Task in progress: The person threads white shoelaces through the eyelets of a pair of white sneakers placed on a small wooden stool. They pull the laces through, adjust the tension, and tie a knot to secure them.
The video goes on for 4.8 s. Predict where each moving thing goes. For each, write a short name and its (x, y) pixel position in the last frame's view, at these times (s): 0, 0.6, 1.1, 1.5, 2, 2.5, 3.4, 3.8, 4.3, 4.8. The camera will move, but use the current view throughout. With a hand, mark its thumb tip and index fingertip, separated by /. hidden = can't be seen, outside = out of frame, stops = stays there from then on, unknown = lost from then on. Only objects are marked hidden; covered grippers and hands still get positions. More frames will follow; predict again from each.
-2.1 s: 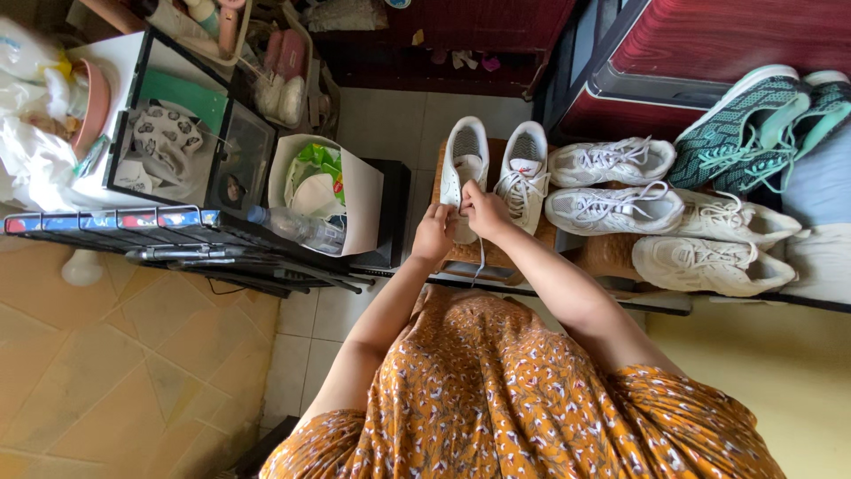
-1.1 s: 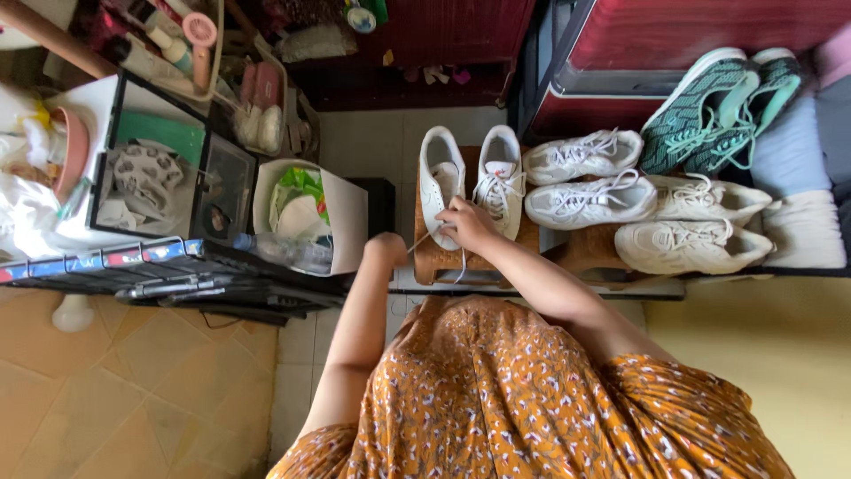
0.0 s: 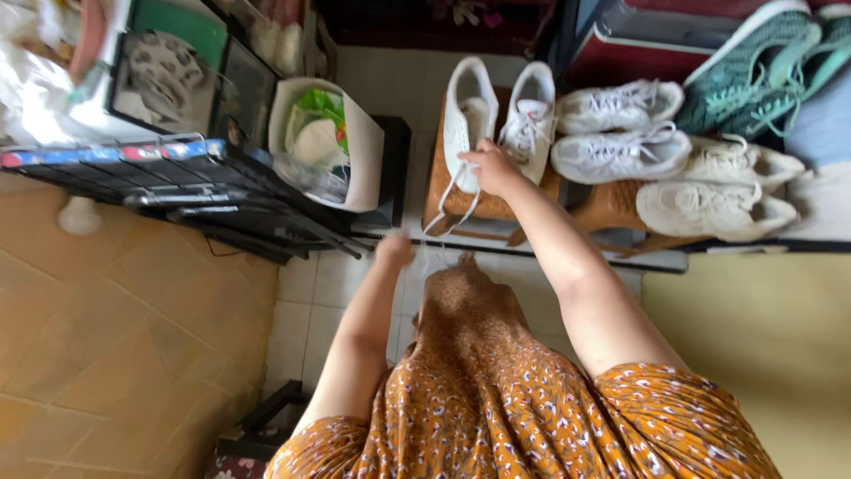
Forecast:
white shoelace: (449, 193) (459, 202) (449, 195) (458, 192) (448, 207) (450, 206) (458, 199) (464, 205) (453, 196) (465, 199)
left hand: (424, 226)/(419, 219) (444, 197)/(446, 190) (446, 215)/(432, 209) (456, 195)/(453, 195) (447, 237)/(443, 243) (445, 268)/(438, 279) (455, 171)/(451, 168) (454, 188)/(451, 188) (454, 227)/(444, 231) (455, 182)/(445, 176)
right hand: (473, 172)/(458, 160) (460, 184)/(451, 163) (459, 185)/(448, 160) (463, 182)/(451, 159) (463, 181)/(451, 157) (464, 181)/(452, 157) (467, 168)/(455, 156) (468, 173)/(454, 157) (467, 177)/(458, 153) (478, 180)/(483, 180)

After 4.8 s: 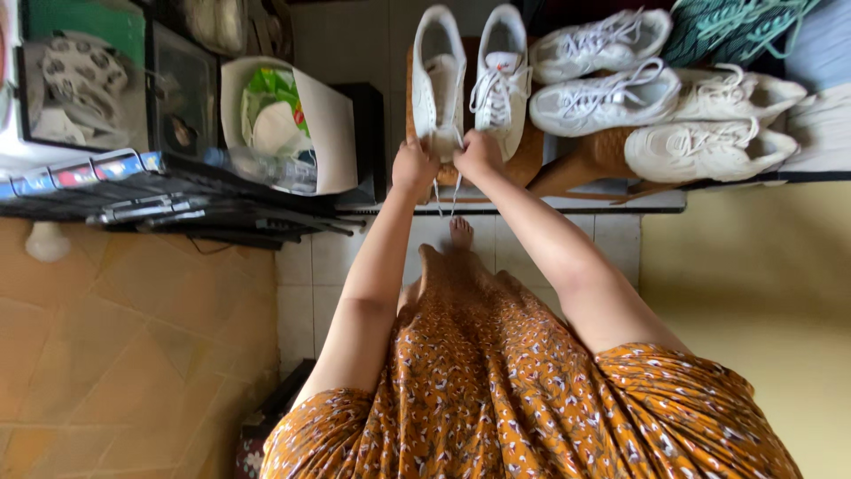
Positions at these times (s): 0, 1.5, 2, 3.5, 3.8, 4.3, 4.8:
white leather sneaker: (439, 82) (440, 85) (440, 85) (443, 91) (443, 106) stops
white shoelace: (448, 170) (459, 153) (425, 163) (435, 164) (446, 132) (568, 93) (455, 131)
left hand: (435, 153)/(422, 147) (402, 177)/(397, 132) (419, 126)/(416, 130) (443, 106)/(428, 119) (442, 120)/(424, 116) (435, 118)/(423, 111) (438, 114)/(427, 118)
right hand: (459, 148)/(465, 147) (499, 23)/(503, 36) (425, 127)/(429, 119) (449, 142)/(450, 143) (489, 99)/(486, 98) outside (497, 88)/(501, 85)

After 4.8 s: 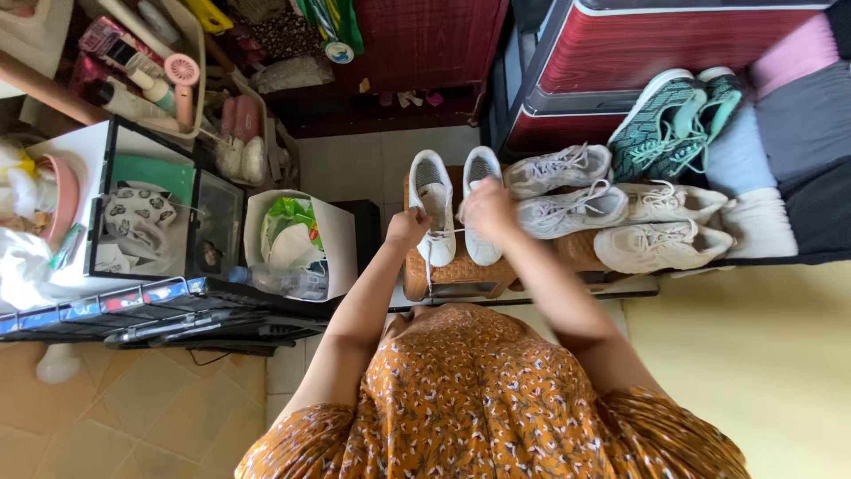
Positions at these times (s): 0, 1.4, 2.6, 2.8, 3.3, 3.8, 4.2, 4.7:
white shoelace: (444, 234) (439, 203) (453, 227) (457, 228) (463, 251) (460, 258) (448, 258) (411, 222)
left hand: (429, 219)/(420, 221) (370, 153)/(367, 170) (461, 170)/(468, 175) (460, 187)/(468, 187) (440, 229)/(441, 223) (443, 235)/(445, 229) (422, 223)/(424, 219) (375, 194)/(378, 185)
right hand: (478, 200)/(481, 198) (440, 132)/(441, 108) (463, 209)/(457, 201) (464, 211)/(462, 209) (466, 219)/(468, 219) (455, 228)/(459, 223) (447, 235)/(448, 226) (446, 227)/(448, 222)

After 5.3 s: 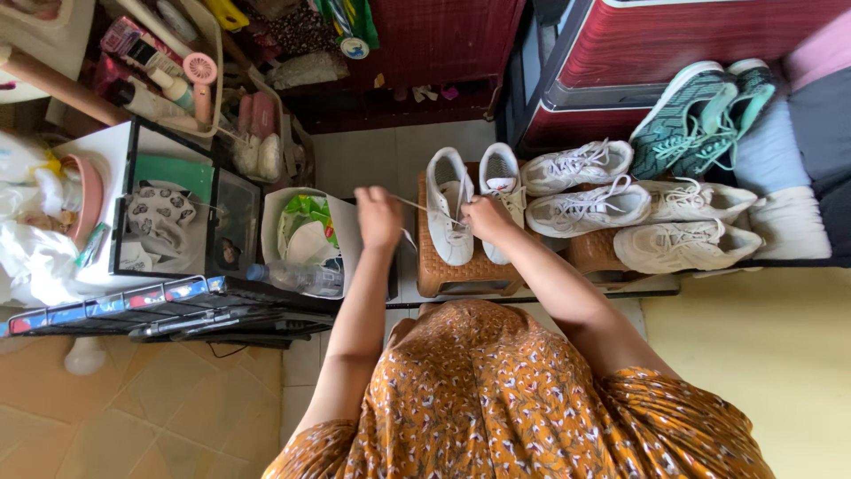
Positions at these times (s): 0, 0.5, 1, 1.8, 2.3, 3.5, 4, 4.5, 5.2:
white shoelace: (428, 210) (448, 226) (487, 192) (574, 203) (453, 239) (467, 240) (464, 235) stops
left hand: (396, 203)/(392, 198) (446, 233)/(441, 222) (445, 234)/(442, 221) (426, 225)/(426, 222) (439, 225)/(436, 222) (455, 225)/(460, 221) stops
right hand: (466, 220)/(465, 219) (460, 210)/(460, 213) (534, 132)/(527, 135) (843, 120)/(828, 118) (455, 237)/(454, 230) (486, 245)/(486, 243) (477, 221)/(474, 214) (477, 226)/(478, 224) (476, 221)/(478, 221)

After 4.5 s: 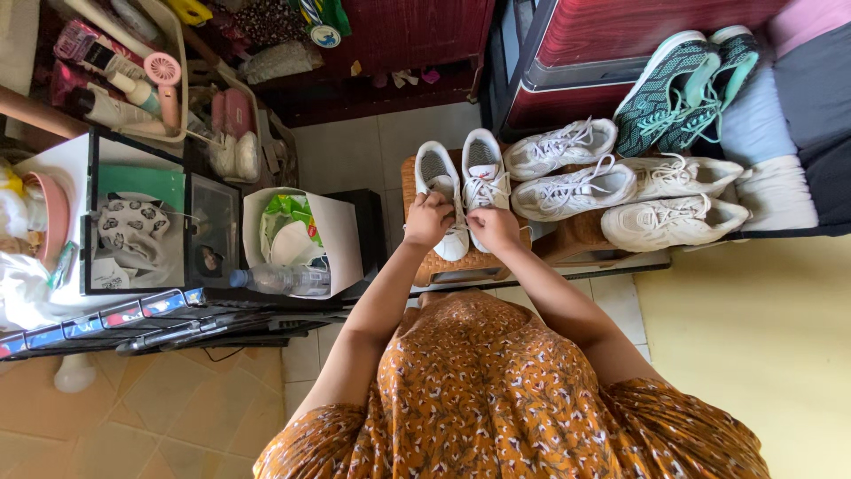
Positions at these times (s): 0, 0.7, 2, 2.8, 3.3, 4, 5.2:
white shoelace: (457, 228) (457, 227) (423, 202) (441, 222) (361, 224) (426, 227) (425, 223)
left hand: (450, 220)/(451, 210) (450, 220)/(452, 211) (349, 176)/(359, 177) (425, 237)/(423, 235) (173, 200)/(195, 202) (406, 192)/(427, 197) (408, 232)/(411, 226)
right hand: (468, 220)/(468, 217) (467, 215)/(468, 214) (469, 210)/(459, 206) (470, 209)/(462, 207) (475, 212)/(461, 206) (436, 208)/(436, 197) (449, 223)/(447, 225)

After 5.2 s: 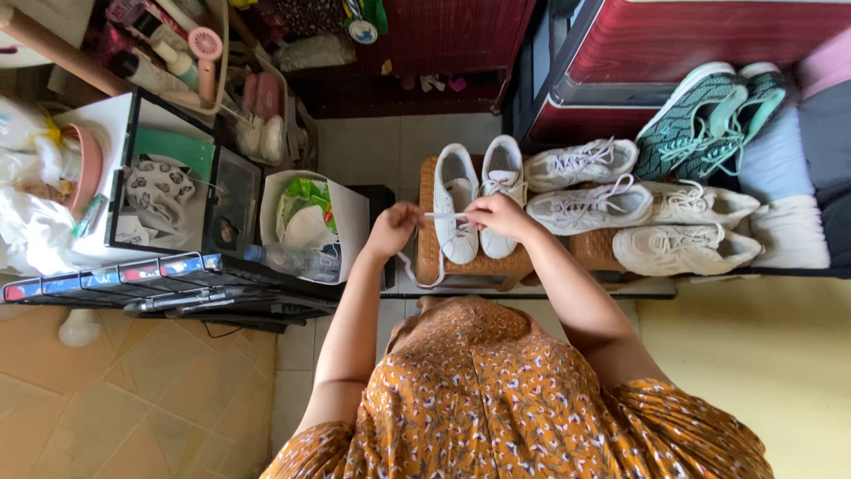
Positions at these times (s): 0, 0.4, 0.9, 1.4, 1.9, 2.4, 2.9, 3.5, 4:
white shoelace: (441, 217) (440, 232) (447, 235) (448, 235) (453, 247) (536, 185) (472, 223) (511, 203) (594, 194)
left hand: (424, 223)/(427, 218) (452, 222)/(451, 221) (449, 221)/(443, 222) (453, 222)/(443, 216) (463, 226)/(473, 201) (443, 226)/(448, 219) (454, 227)/(458, 219) (449, 219)/(455, 213) (439, 216)/(451, 216)
right hand: (465, 219)/(462, 221) (455, 219)/(455, 215) (463, 214)/(458, 213) (464, 219)/(462, 217) (476, 216)/(473, 208) (649, 127)/(646, 123) (479, 201)/(481, 200) (581, 180)/(582, 185) (841, 160)/(812, 166)

